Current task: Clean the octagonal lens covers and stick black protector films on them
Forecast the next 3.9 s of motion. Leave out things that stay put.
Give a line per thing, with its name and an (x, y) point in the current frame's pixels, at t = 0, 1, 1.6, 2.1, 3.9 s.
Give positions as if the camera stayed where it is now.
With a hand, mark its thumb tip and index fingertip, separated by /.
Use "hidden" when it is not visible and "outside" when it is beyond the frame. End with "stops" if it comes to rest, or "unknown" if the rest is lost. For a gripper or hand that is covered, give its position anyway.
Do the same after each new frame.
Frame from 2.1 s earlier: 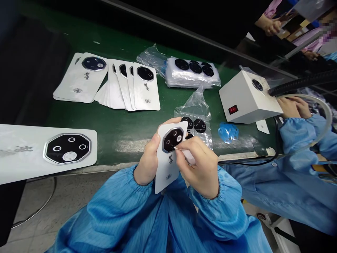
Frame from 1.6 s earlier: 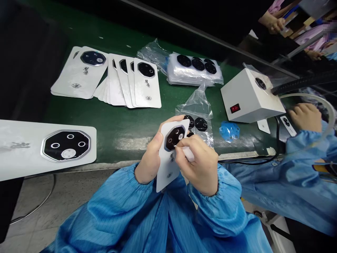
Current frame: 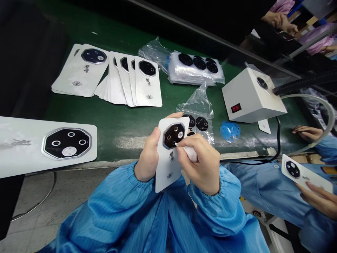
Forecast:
white phone back cover with octagonal lens: (171, 154) (170, 153) (170, 153) (170, 153) (177, 184)
white cleaning wipe: (190, 152) (185, 148) (186, 148) (185, 149) (239, 182)
left hand: (159, 123)/(181, 114) (162, 124)/(183, 116) (161, 124)/(182, 116) (160, 124)/(182, 115) (150, 135)/(188, 125)
right hand: (180, 147)/(178, 148) (179, 142)/(176, 146) (178, 142)/(175, 146) (179, 143)/(175, 146) (220, 170)/(225, 172)

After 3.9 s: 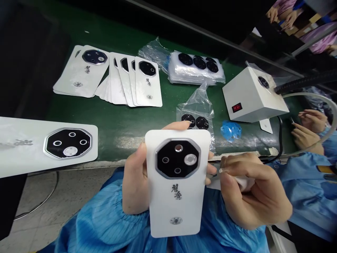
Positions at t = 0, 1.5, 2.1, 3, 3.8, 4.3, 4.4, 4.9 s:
white phone back cover with octagonal lens: (176, 184) (188, 187) (191, 185) (189, 189) (207, 211) (202, 209) (202, 208) (208, 207)
white cleaning wipe: (240, 182) (239, 192) (213, 181) hidden (264, 186) (263, 186) (262, 185) (256, 182)
left hand: (150, 135)/(188, 125) (164, 141)/(193, 122) (172, 153)/(206, 133) (167, 144)/(199, 127) (172, 148)/(217, 135) (175, 140)/(202, 122) (177, 140)/(203, 123) (183, 141)/(217, 128)
right hand: (220, 170)/(225, 172) (220, 179)/(222, 185) (198, 170)/(196, 179) unknown

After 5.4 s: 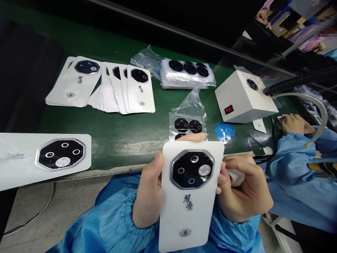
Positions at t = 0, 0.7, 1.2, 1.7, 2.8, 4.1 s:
white phone back cover with octagonal lens: (190, 197) (178, 162) (167, 158) (162, 155) (174, 186) hidden
white cleaning wipe: (236, 176) (224, 150) (272, 93) (260, 101) (260, 101) (268, 89)
left hand: (169, 145)/(203, 136) (165, 122)/(177, 114) (160, 121)/(167, 113) (148, 121)/(160, 112) (154, 136)/(185, 125) unknown
right hand: (215, 166)/(222, 166) (223, 141)/(224, 140) (270, 92)/(271, 83) (183, 144)/(186, 134) (185, 144)/(184, 139) (264, 88)/(265, 91)

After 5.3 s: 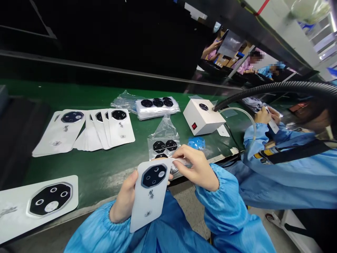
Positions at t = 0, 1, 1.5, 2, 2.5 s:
white cleaning wipe: (180, 162) (180, 173) (168, 183) (163, 182) (162, 183)
left hand: (139, 166)/(162, 168) (140, 169)/(160, 167) (142, 169)/(157, 162) (139, 171)/(157, 156) unknown
right hand: (176, 161)/(173, 162) (173, 174)/(170, 173) (160, 180)/(155, 180) (156, 178)/(151, 180) (154, 178)/(150, 182)

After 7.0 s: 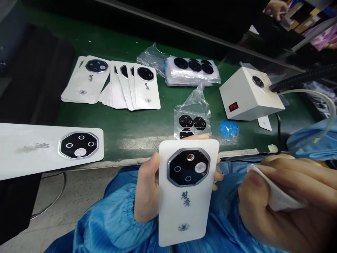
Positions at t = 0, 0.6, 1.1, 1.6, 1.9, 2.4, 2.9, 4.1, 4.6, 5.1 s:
white phone back cover with octagonal lens: (186, 193) (185, 193) (186, 192) (176, 185) (169, 174) (154, 164) (170, 180) (174, 186) (177, 181) (181, 182)
white cleaning wipe: (276, 193) (257, 167) (233, 142) (289, 91) (272, 95) (269, 96) stops
black octagonal protector film: (186, 135) (186, 135) (186, 135) (186, 135) (186, 135) (186, 135) (198, 133) (209, 139) (207, 194) hidden
left hand: (167, 144)/(209, 139) (163, 143)/(207, 137) (164, 142)/(203, 136) (167, 141)/(187, 129) (153, 135)/(170, 121) (136, 127)/(156, 116) (152, 135)/(169, 123) (156, 135)/(171, 124) (158, 134)/(174, 123) (165, 136)/(180, 126)
right hand: (246, 166)/(245, 180) (232, 150)/(242, 151) (221, 135)/(224, 135) (302, 89)/(296, 94) (275, 92)/(277, 95) (187, 130)/(188, 127) (187, 142)/(189, 131) (191, 144)/(193, 133) (182, 205)/(195, 180) (193, 178)/(205, 151)

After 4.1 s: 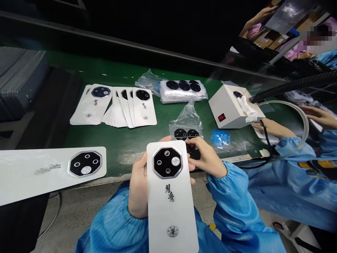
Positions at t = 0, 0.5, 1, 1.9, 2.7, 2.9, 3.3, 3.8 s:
white phone back cover with octagonal lens: (171, 195) (172, 191) (176, 190) (176, 195) stops
black octagonal protector film: (193, 152) (187, 195) (188, 173) (180, 172) stops
left hand: (153, 150)/(166, 138) (154, 149)/(168, 138) (161, 151)/(173, 141) (164, 162)/(180, 148) (175, 173)/(181, 151) stops
right hand: (186, 155)/(187, 145) (178, 212)/(187, 187) (186, 186)/(193, 161) (181, 178)/(185, 160) (181, 179)/(185, 162) (182, 181)/(184, 163) (183, 182)/(186, 166) (182, 184)/(185, 165)

